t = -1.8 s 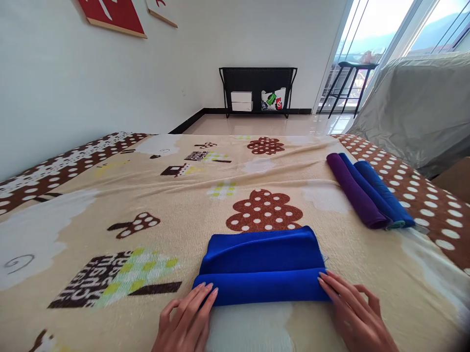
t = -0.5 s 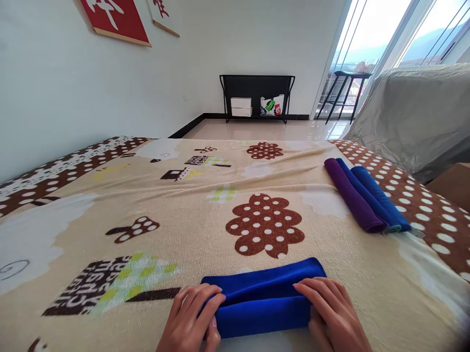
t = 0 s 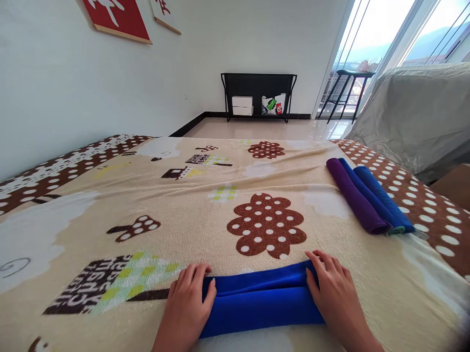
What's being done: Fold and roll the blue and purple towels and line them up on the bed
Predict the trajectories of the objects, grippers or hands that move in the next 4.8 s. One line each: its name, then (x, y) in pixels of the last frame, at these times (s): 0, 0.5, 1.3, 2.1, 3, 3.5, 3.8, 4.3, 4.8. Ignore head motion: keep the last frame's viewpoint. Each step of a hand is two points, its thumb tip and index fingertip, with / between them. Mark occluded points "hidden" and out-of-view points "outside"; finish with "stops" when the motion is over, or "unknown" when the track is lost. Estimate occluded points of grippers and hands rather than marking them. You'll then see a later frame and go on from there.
blue towel: (261, 300) (261, 295) (266, 289) (266, 288) (261, 257) (263, 255) (261, 253) (314, 265) (309, 272)
left hand: (211, 278)/(212, 274) (207, 272)/(208, 270) (253, 311)/(265, 288) (196, 319)/(219, 297) (216, 266)/(225, 245) (215, 266)/(222, 243) (210, 263)/(223, 247) (273, 310)/(277, 296) (288, 308)/(296, 287)
right hand: (311, 267)/(307, 254) (318, 263)/(312, 261) (277, 308)/(269, 282) (338, 308)/(321, 286) (310, 266)/(302, 244) (312, 264)/(305, 240) (318, 250)/(304, 237) unknown

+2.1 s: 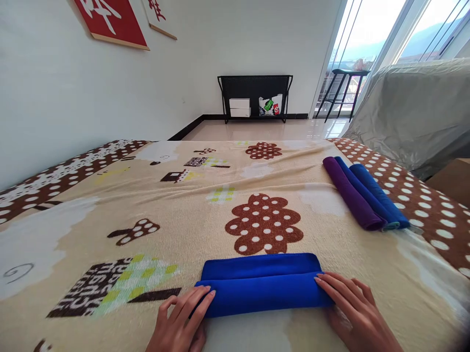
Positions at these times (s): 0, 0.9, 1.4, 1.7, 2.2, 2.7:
blue towel: (263, 286) (258, 256) (260, 254) (258, 253) (304, 261) (300, 269)
left hand: (195, 318)/(217, 296) (214, 267)/(223, 246) (214, 266)/(220, 244) (209, 264)/(221, 248) (269, 307)/(274, 294) (285, 305)/(292, 284)
right hand: (334, 304)/(317, 283) (307, 265)/(298, 243) (308, 262)/(301, 238) (314, 248)/(300, 235) (384, 263)/(331, 229) (315, 264)/(301, 256)

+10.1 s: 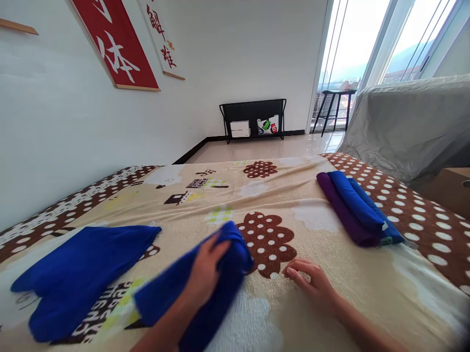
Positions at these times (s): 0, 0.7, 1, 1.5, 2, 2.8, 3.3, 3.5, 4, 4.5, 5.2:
blue towel: (200, 290) (240, 270) (245, 269) (245, 272) (254, 267) (250, 245) (254, 247) (254, 247) (257, 256) (251, 253) (242, 236)
left hand: (230, 237)/(226, 230) (266, 266)/(270, 279) (282, 273)/(275, 288) (261, 244)/(256, 266) (244, 227)/(248, 234) (168, 215)/(172, 217) (200, 221)/(201, 212) (210, 226)/(210, 219) (204, 238)/(201, 235) unknown
right hand: (290, 271)/(289, 282) (287, 280)/(297, 292) (285, 275)/(286, 273) (294, 259)/(291, 256) (322, 235)/(319, 235) (334, 217)/(334, 214) (322, 245)/(304, 233) (322, 243)/(311, 240) (317, 248)/(311, 244) (331, 222)/(333, 220) (319, 219)/(330, 200)

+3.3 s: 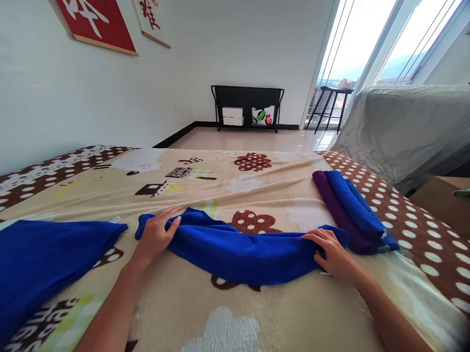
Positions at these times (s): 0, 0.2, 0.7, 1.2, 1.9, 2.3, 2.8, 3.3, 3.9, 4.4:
blue towel: (242, 253) (243, 253) (246, 264) (239, 259) (230, 241) (231, 240) (234, 242) (233, 243) (233, 251) (233, 251)
left hand: (179, 220)/(180, 209) (191, 226)/(192, 217) (182, 242)/(180, 236) unknown
right hand: (318, 252)/(300, 238) (320, 251)/(308, 247) (315, 258)/(307, 251) (332, 229)/(332, 226) (317, 224)/(330, 203) (309, 232)/(307, 217) (330, 262)/(323, 244) (354, 273)/(345, 263) (375, 301)/(369, 287) (374, 301)/(370, 286)

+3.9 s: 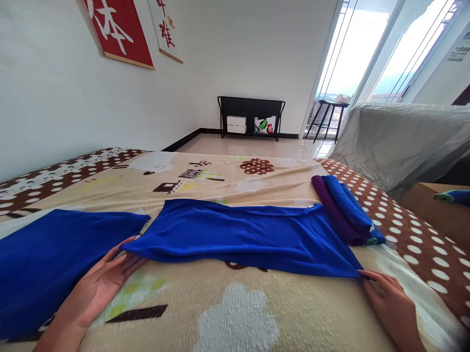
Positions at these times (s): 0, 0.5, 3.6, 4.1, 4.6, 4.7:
blue towel: (244, 237) (244, 237) hidden (242, 283) (244, 274) (245, 273)

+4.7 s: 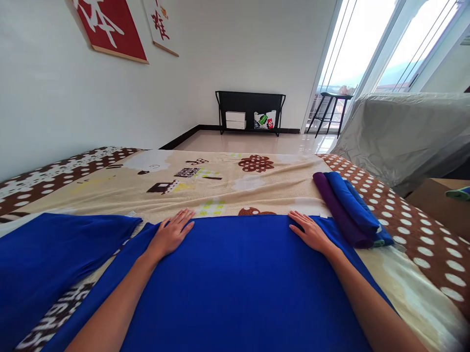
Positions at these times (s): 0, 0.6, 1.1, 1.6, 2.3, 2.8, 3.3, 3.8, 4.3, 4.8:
blue towel: (242, 279) (233, 276) (229, 277) (229, 276) (238, 279) (238, 283) stops
left hand: (192, 225)/(195, 212) (160, 228)/(160, 224) (155, 223)/(155, 218) (141, 220)/(142, 221) (158, 235)/(152, 222) (121, 300)/(128, 270) (194, 276)/(210, 249) (246, 233)/(246, 221) stops
right hand: (291, 227)/(286, 214) (304, 221)/(301, 210) (292, 232)/(288, 219) (310, 228)/(312, 215) (319, 230)/(320, 216) (351, 275)/(348, 249) (338, 284)/(324, 261) (246, 235)/(245, 223) (250, 233)/(251, 219) (254, 233)/(253, 219)

